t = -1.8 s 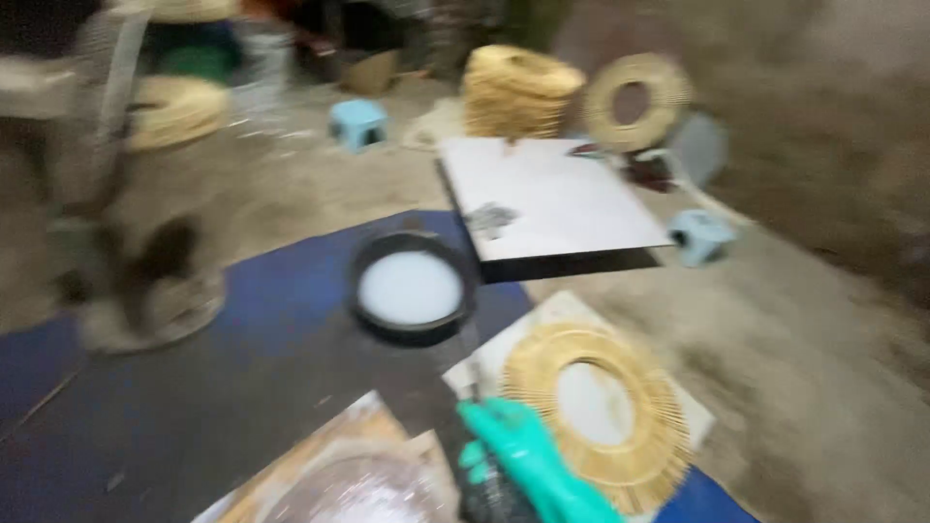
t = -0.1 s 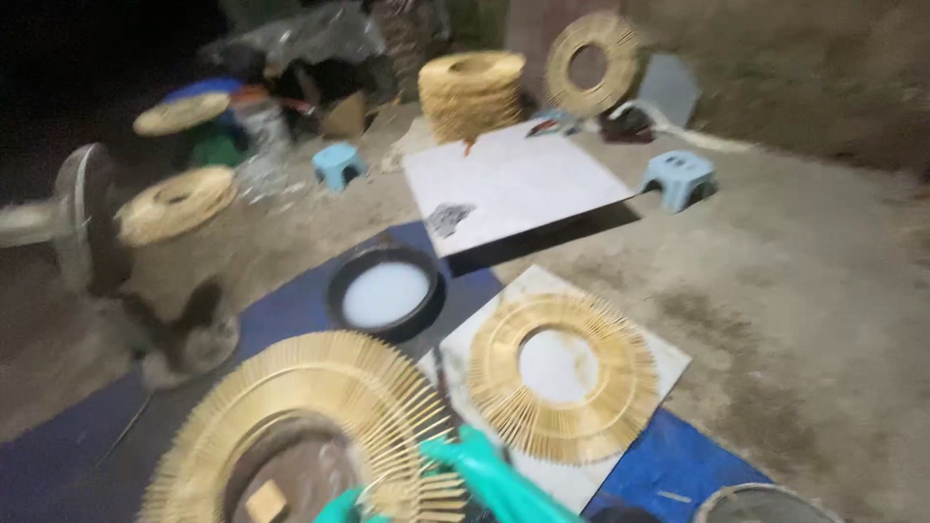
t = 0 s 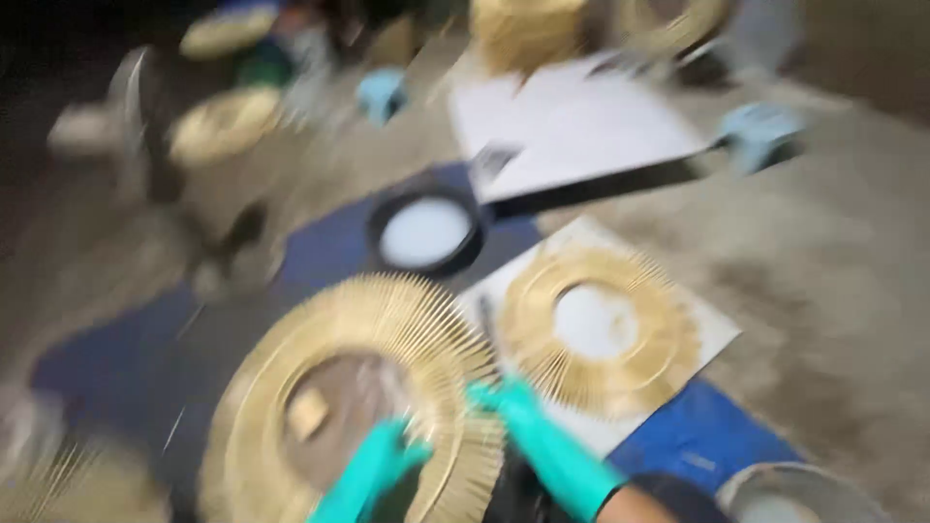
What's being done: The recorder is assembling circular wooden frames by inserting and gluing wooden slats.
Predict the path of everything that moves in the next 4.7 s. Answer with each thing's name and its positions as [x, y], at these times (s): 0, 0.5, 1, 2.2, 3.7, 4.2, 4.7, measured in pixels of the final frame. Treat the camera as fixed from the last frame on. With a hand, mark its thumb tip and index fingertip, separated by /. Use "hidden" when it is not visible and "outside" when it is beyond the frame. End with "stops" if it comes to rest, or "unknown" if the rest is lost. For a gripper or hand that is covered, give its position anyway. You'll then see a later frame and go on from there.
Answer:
round bamboo sunburst frame: [349, 418] [362, 408] [357, 408] [353, 404] [341, 404] [363, 404] [347, 432]
long dark knife: [491, 356] [509, 388] [509, 379] [509, 343] hidden hidden hidden
brown turntable disc with wooden block: [320, 415] [320, 415] [320, 415] [320, 415] [336, 399] [352, 399] [318, 402]
left hand: [424, 450]/[427, 428] [429, 416]/[420, 421] [429, 444]/[422, 422] [218, 498]/[200, 509] [253, 479]/[238, 459] [197, 481]/[215, 489] [252, 427]/[228, 414]
right hand: [479, 391]/[473, 375] [482, 387]/[480, 381] [486, 386]/[487, 382] [494, 346]/[501, 357] unknown

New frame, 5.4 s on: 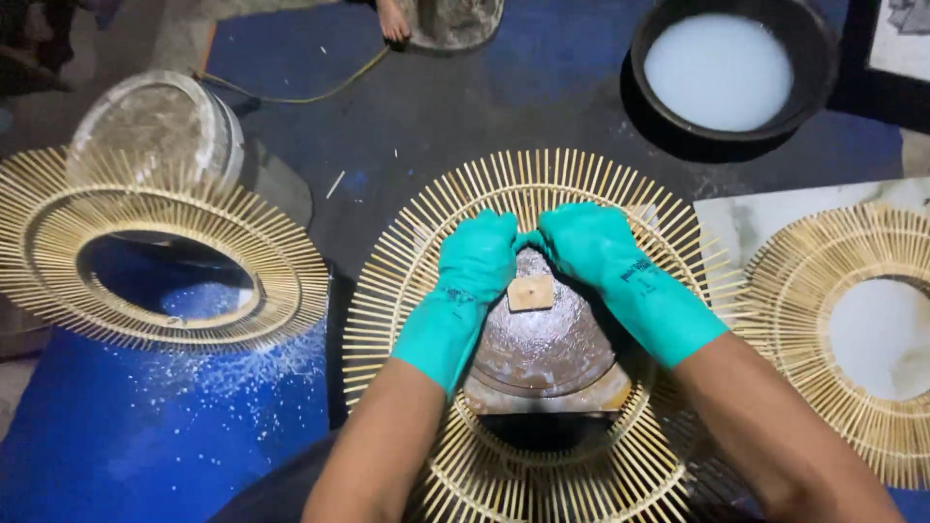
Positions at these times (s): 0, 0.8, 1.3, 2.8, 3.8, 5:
round bamboo sunburst frame: [545, 341] [558, 340] [551, 313] [546, 335] [545, 347] [540, 292]
left hand: [526, 240]/[508, 237] [469, 230]/[476, 219] [386, 310]/[376, 303] [483, 269]/[464, 247] [524, 273]/[520, 261] [382, 306]/[383, 303]
right hand: [529, 242]/[556, 239] [735, 290]/[757, 274] [720, 280]/[748, 235] [736, 321]/[761, 344] [539, 269]/[555, 265] [737, 246]/[743, 252]

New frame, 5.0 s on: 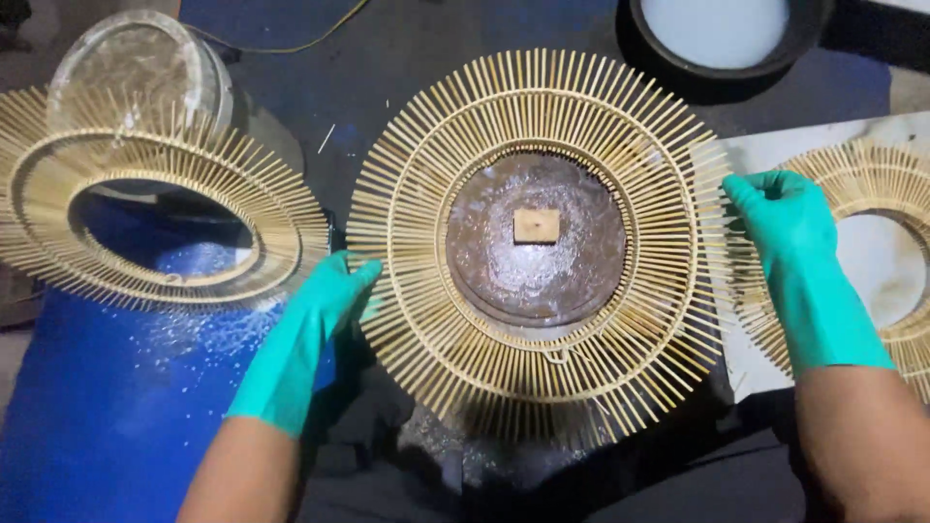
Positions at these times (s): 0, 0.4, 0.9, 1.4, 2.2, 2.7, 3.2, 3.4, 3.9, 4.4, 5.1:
round bamboo sunburst frame: [535, 243] [532, 242] [543, 247] [534, 250] [507, 236] [555, 245] [544, 263] [544, 266] [540, 258] [535, 262] [537, 270]
long dark knife: hidden hidden hidden hidden outside outside outside outside [665, 404] [722, 459] [714, 429]
brown turntable disc with wooden block: [536, 237] [536, 237] [536, 237] [536, 237] [509, 238] [550, 241] [541, 258] [540, 262] [537, 257] [533, 259] [535, 268]
left hand: [378, 264]/[379, 263] [379, 277]/[382, 279] [423, 227]/[397, 195] [476, 274]/[443, 225] [513, 314]/[470, 246] [519, 320]/[503, 268] [559, 328]/[505, 255] [557, 333]/[503, 250] [550, 340]/[503, 248] [545, 332]/[503, 242] [543, 337]/[504, 250]
right hand: [728, 187]/[733, 194] [699, 199]/[707, 205] [705, 219]/[742, 198] [701, 219]/[730, 192] outside unknown

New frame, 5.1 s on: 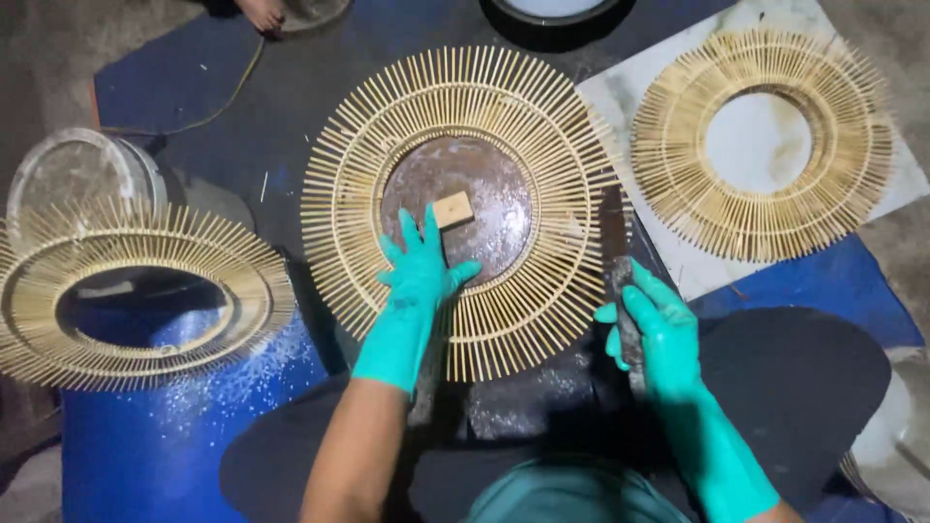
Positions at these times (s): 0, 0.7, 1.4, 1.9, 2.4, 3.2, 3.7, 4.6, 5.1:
long dark knife: [623, 291] [642, 336] [599, 266] [584, 291] [645, 285] [591, 262] [649, 279] [577, 252] [649, 284]
right hand: [628, 294]/[624, 264] [642, 317]/[631, 293] [598, 250]/[590, 227] [578, 271]/[569, 251] [647, 278]/[635, 256] [586, 244]/[579, 223] [648, 257]/[635, 241] [575, 236]/[570, 218] [652, 270]/[639, 251]

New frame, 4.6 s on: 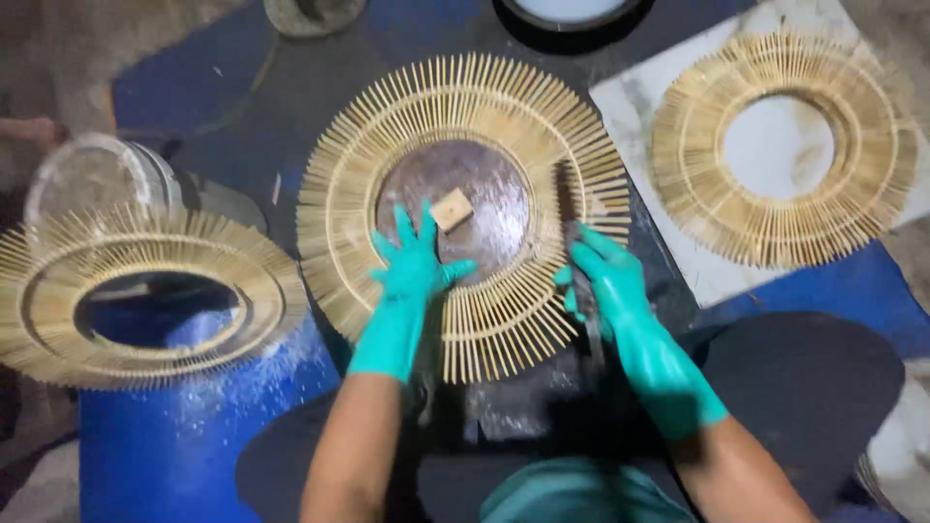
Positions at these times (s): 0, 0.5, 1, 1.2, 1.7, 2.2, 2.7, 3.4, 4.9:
round bamboo sunburst frame: [456, 214] [454, 210] [465, 215] [461, 210] [467, 212] [470, 213] [464, 206] [471, 222] [467, 230]
long dark knife: [578, 264] [652, 297] [645, 297] [651, 308] [601, 259] [655, 292] [657, 311] [654, 322] [647, 343]
brown turntable disc with wooden block: [453, 211] [453, 207] [462, 214] [458, 210] [464, 210] [467, 213] [463, 204] [468, 218] [465, 225]
left hand: [479, 279]/[428, 210] [473, 274]/[427, 199] [457, 285]/[437, 204] [448, 282]/[435, 215] [483, 280]/[439, 208] [462, 280]/[444, 199] [476, 268]/[435, 192] [461, 279]/[450, 198] [463, 286]/[448, 214]
right hand: [576, 249]/[572, 230] [654, 283]/[641, 263] [646, 285]/[631, 267] [655, 296]/[639, 275] [604, 245]/[594, 228] [657, 274]/[642, 255] [658, 283]/[636, 278] [657, 312]/[644, 291] [648, 314]/[627, 314]

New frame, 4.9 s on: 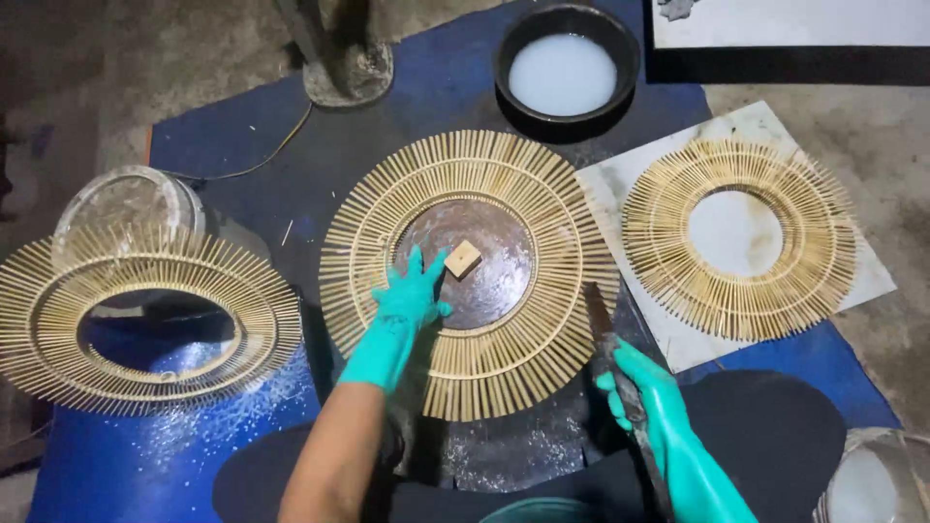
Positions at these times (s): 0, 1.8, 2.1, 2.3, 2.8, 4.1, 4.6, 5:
round bamboo sunburst frame: [465, 267] [478, 252] [494, 258] [491, 256] [492, 252] [503, 263] [515, 285] [514, 283]
brown turntable disc with wooden block: [464, 263] [476, 249] [488, 255] stops
left hand: [456, 318]/[449, 251] [426, 333]/[405, 305] [388, 312]/[359, 295] [388, 301]/[348, 279] [364, 285]/[342, 279] [357, 273]/[358, 288] [453, 232]/[433, 234] [459, 222]/[446, 226]

